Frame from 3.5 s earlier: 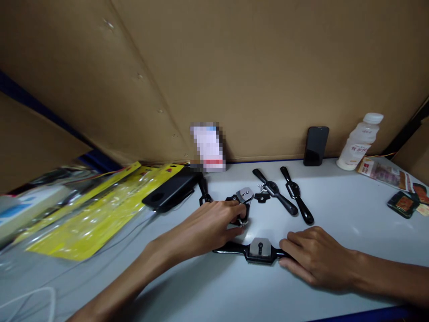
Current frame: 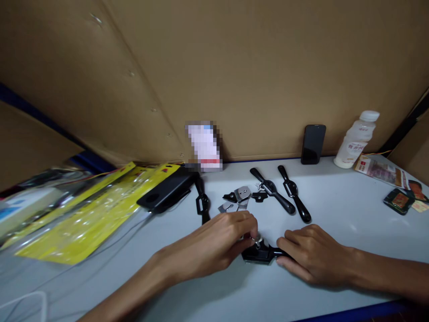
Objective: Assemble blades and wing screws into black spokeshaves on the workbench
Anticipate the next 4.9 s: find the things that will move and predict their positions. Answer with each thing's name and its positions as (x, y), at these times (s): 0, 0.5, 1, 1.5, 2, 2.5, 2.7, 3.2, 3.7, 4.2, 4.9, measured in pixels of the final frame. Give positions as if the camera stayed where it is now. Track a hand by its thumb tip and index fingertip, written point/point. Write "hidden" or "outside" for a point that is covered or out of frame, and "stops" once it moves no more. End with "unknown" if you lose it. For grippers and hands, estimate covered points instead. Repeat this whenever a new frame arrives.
black spokeshave with blade: (258, 254) (260, 254) (260, 254) (263, 254) (268, 252) (263, 252) stops
black spokeshave cap plate: (259, 250) (262, 249) (264, 249) (265, 248) stops
left hand: (250, 236)/(251, 246) (243, 238)/(247, 257) (249, 236)/(247, 254) (255, 241)/(247, 259) (259, 245)/(252, 262) (253, 237)/(253, 253) (251, 240)/(252, 256) (253, 240)/(260, 245) (257, 244)/(254, 255) (250, 239)/(253, 257) (253, 243)/(251, 258)

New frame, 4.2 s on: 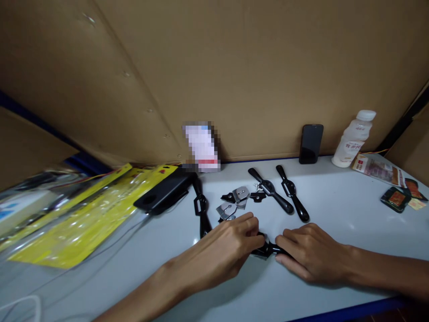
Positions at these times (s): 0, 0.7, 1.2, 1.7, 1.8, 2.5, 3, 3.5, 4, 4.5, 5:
left hand: (248, 240)/(251, 257) (252, 243)/(250, 258) (253, 245)/(256, 254) (255, 247)/(257, 249) (258, 246)/(255, 243) (246, 233)/(254, 238) (248, 236)/(252, 244) (249, 236)/(252, 243) (247, 243)/(245, 248) (251, 241)/(256, 242) (253, 242)/(260, 238)
right hand: (278, 257)/(281, 252) (277, 257)/(281, 251) (278, 256)/(281, 251) (277, 257)/(280, 251) (277, 257)/(280, 251) (278, 257)/(277, 248) (279, 255)/(266, 235) (278, 255)/(266, 235) (278, 255)/(274, 246) stops

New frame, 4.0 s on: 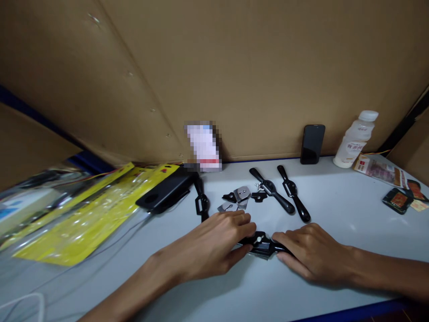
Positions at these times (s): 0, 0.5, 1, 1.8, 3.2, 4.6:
left hand: (248, 243)/(246, 248) (251, 241)/(257, 242) (254, 242)/(260, 238) (247, 240)/(260, 255) (245, 231)/(249, 242) (248, 247)/(248, 259)

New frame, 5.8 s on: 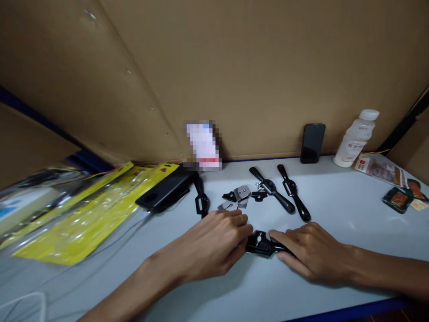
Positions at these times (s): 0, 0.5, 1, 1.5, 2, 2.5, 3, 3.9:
left hand: (241, 241)/(242, 247) (237, 244)/(251, 239) (237, 242)/(248, 241) (238, 243)/(249, 240) (238, 242)/(251, 240) (238, 243)/(251, 240) (240, 245)/(251, 236) (249, 240)/(258, 243)
right hand: (279, 254)/(270, 237) (279, 254)/(267, 232) (280, 254)/(268, 234) (279, 254)/(272, 241) (279, 254)/(274, 245) (280, 254)/(274, 245) (280, 254)/(272, 239) (279, 254)/(269, 236)

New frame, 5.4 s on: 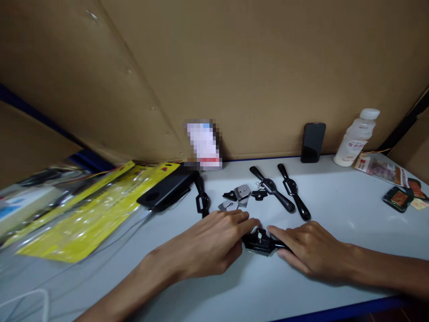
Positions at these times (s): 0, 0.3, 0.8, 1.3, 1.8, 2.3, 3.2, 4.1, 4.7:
left hand: (235, 241)/(250, 240) (239, 239)/(253, 238) (240, 238)/(253, 239) (240, 239)/(253, 238) (239, 239)/(252, 239) (238, 240)/(252, 239) (261, 232)/(251, 233) (258, 236)/(256, 240) (244, 239)/(255, 249)
right hand: (279, 251)/(268, 231) (280, 250)/(267, 230) (280, 251)/(268, 232) (281, 250)/(267, 229) (280, 252)/(275, 244) (281, 251)/(275, 243) stops

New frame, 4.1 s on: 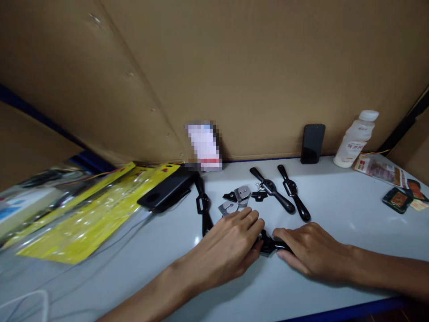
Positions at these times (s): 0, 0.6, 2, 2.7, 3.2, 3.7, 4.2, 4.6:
black spokeshave with blade: (265, 246) (265, 247) (264, 241) (264, 241) (259, 241) (272, 227) (314, 188) (308, 182)
black spokeshave cap plate: (266, 242) (266, 243) (264, 237) (264, 237) (260, 236) (272, 225) hidden hidden
left hand: (258, 237)/(256, 242) (243, 241)/(255, 251) (237, 214)/(244, 220) (225, 198)/(234, 201) (229, 196)/(238, 200) (226, 195)/(235, 199) (229, 199)/(237, 202) (219, 187)/(228, 188)
right hand: (280, 252)/(276, 242) (281, 253)/(276, 242) (288, 235)/(286, 232) (288, 204)/(291, 208) (251, 255)/(253, 238) (266, 238)/(267, 224) (305, 180)/(308, 179) (293, 195)/(303, 196)

